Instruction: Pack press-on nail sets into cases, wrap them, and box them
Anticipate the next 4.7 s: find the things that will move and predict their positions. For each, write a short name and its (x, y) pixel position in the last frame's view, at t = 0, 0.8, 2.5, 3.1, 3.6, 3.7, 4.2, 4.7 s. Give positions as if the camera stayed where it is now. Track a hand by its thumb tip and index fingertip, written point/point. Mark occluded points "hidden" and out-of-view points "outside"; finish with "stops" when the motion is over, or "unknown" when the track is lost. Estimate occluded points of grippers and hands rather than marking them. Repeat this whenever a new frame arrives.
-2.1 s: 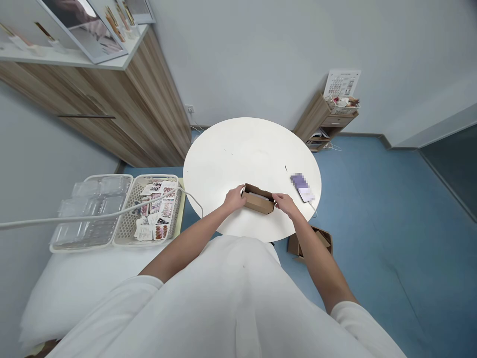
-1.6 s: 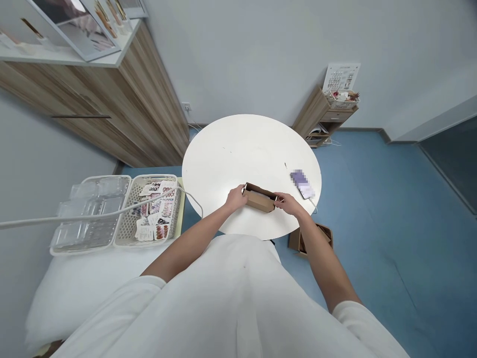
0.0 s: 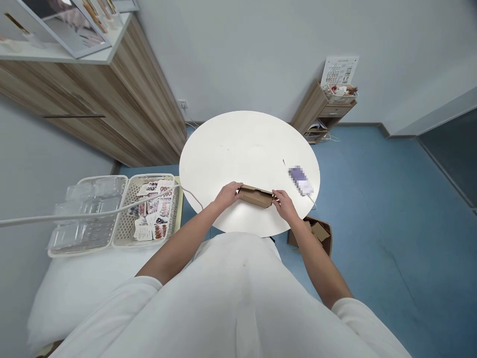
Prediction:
small brown cardboard box: (255, 196) (256, 197) (321, 238) (313, 226) stops
left hand: (241, 196)/(244, 187) (243, 193)/(242, 189) (352, 236)/(349, 225) (305, 211)/(301, 206) (262, 217)/(259, 212) (259, 218)/(255, 213) (219, 225)/(213, 222) (163, 254)/(154, 249)
right hand: (274, 201)/(270, 191) (272, 197)/(274, 191) (367, 249)/(374, 249) (327, 218)/(325, 210) (294, 190)/(298, 183) (292, 187)/(295, 181) (232, 208)/(223, 201) (172, 238)/(161, 227)

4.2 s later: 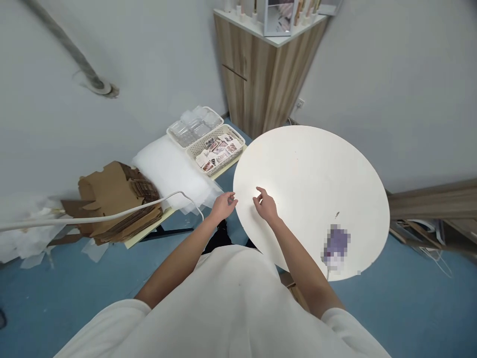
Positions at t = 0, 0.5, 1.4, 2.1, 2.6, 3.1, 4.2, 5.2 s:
card of red press-on nails: hidden hidden (211, 147) (213, 148) (214, 148) (208, 153) (271, 212) (276, 209)
left hand: (237, 201)/(236, 194) (197, 181)/(196, 173) (205, 151)/(210, 152) (210, 154)/(211, 150) (212, 153)/(215, 148) (203, 164)/(206, 162) (263, 211)/(260, 212) (275, 204)/(273, 204)
right hand: (255, 199)/(256, 189) (209, 177)/(210, 166) (213, 153)/(214, 151) (214, 154)/(215, 152) (215, 153)/(219, 146) (207, 154)/(218, 148) (280, 214)/(284, 211) (280, 218)/(282, 220)

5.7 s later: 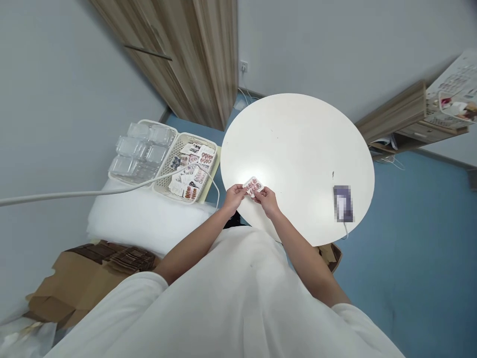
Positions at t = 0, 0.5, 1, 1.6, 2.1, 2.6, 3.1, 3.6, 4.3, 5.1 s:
card of red press-on nails: (253, 187) (238, 183) (238, 178) (238, 178) (237, 174) (235, 167) stops
left hand: (247, 188)/(246, 188) (234, 177)/(236, 179) (233, 182)/(234, 177) (232, 189)/(236, 184) (232, 189)/(235, 180) (232, 183)/(232, 173) (232, 183)/(232, 172) (226, 198)/(224, 188) (164, 218)/(162, 207) (121, 184)/(116, 172)
right hand: (253, 192)/(256, 192) (243, 186)/(242, 184) (247, 178)/(244, 175) (238, 193)/(239, 188) (238, 191)/(238, 183) (236, 183)/(237, 176) (236, 184)/(238, 175) (246, 198)/(244, 186) (200, 209)/(195, 204) (146, 184)/(130, 172)

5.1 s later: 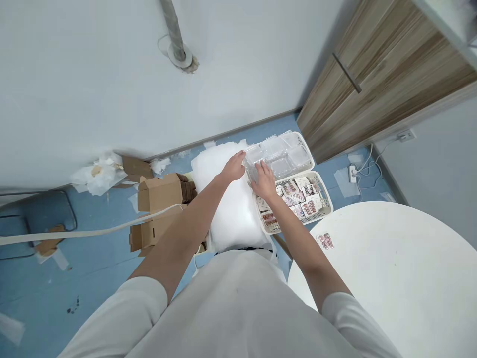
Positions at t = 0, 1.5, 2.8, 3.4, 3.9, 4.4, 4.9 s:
clear hinged plastic case: (251, 168) (256, 208) (345, 327) (355, 339) (355, 342) outside outside
left hand: (242, 167)/(247, 154) (248, 202)/(244, 190) (338, 325)/(333, 308) (357, 334)/(350, 312) (359, 337)/(355, 318) outside/(370, 343) outside/(376, 349)
right hand: (254, 182)/(255, 164) (265, 215)/(265, 210) (354, 348)/(358, 329) outside/(366, 345) outside/(364, 354) outside outside

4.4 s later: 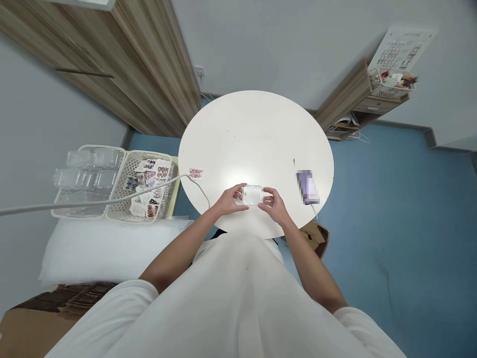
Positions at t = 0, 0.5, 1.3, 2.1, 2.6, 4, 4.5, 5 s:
clear hinged plastic case: (252, 195) (258, 193) (258, 195) (253, 195) (248, 203) (257, 189) stops
left hand: (248, 209)/(248, 185) (255, 206)/(253, 183) (252, 207)/(251, 183) (246, 217)/(247, 205) (242, 219)/(241, 206) (250, 208)/(247, 195) (250, 209)/(247, 195) (209, 200)/(210, 192)
right hand: (260, 205)/(263, 190) (262, 206)/(262, 186) (261, 206)/(263, 189) (264, 185)/(258, 197) (251, 216)/(258, 204) (260, 207)/(260, 196) (259, 207)/(262, 194) (235, 210)/(232, 199)

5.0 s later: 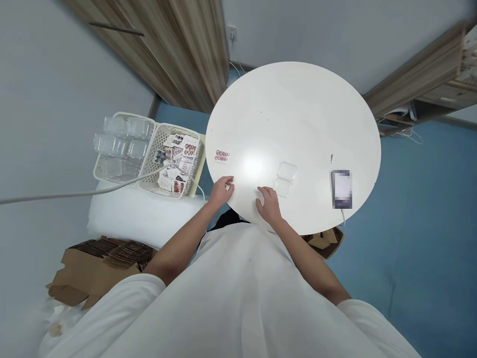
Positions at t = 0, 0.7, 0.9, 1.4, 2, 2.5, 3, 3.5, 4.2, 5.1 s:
card of red press-on nails: (221, 156) (225, 157) (225, 157) (244, 169) (282, 189) (282, 188) (283, 188) (281, 191) (269, 205) (268, 208)
clear hinged plastic case: (284, 179) (284, 179) (284, 179) (284, 179) (284, 179) (284, 179) (285, 179) (284, 183) (272, 196) (268, 206)
left hand: (234, 185)/(235, 177) (223, 165)/(222, 149) (222, 165)/(222, 149) (238, 176)/(241, 159) (273, 195)/(279, 181) (273, 194)/(279, 180) (276, 193)/(272, 181) (277, 192)/(272, 187) (262, 202)/(260, 195) (259, 203)/(258, 197)
right hand: (259, 200)/(257, 188) (230, 167)/(234, 153) (229, 166)/(233, 153) (248, 178)/(252, 160) (281, 198)/(287, 183) (281, 198)/(286, 182) (286, 196)/(291, 181) (287, 197)/(287, 185) (285, 193)/(282, 184) (288, 209)/(285, 198)

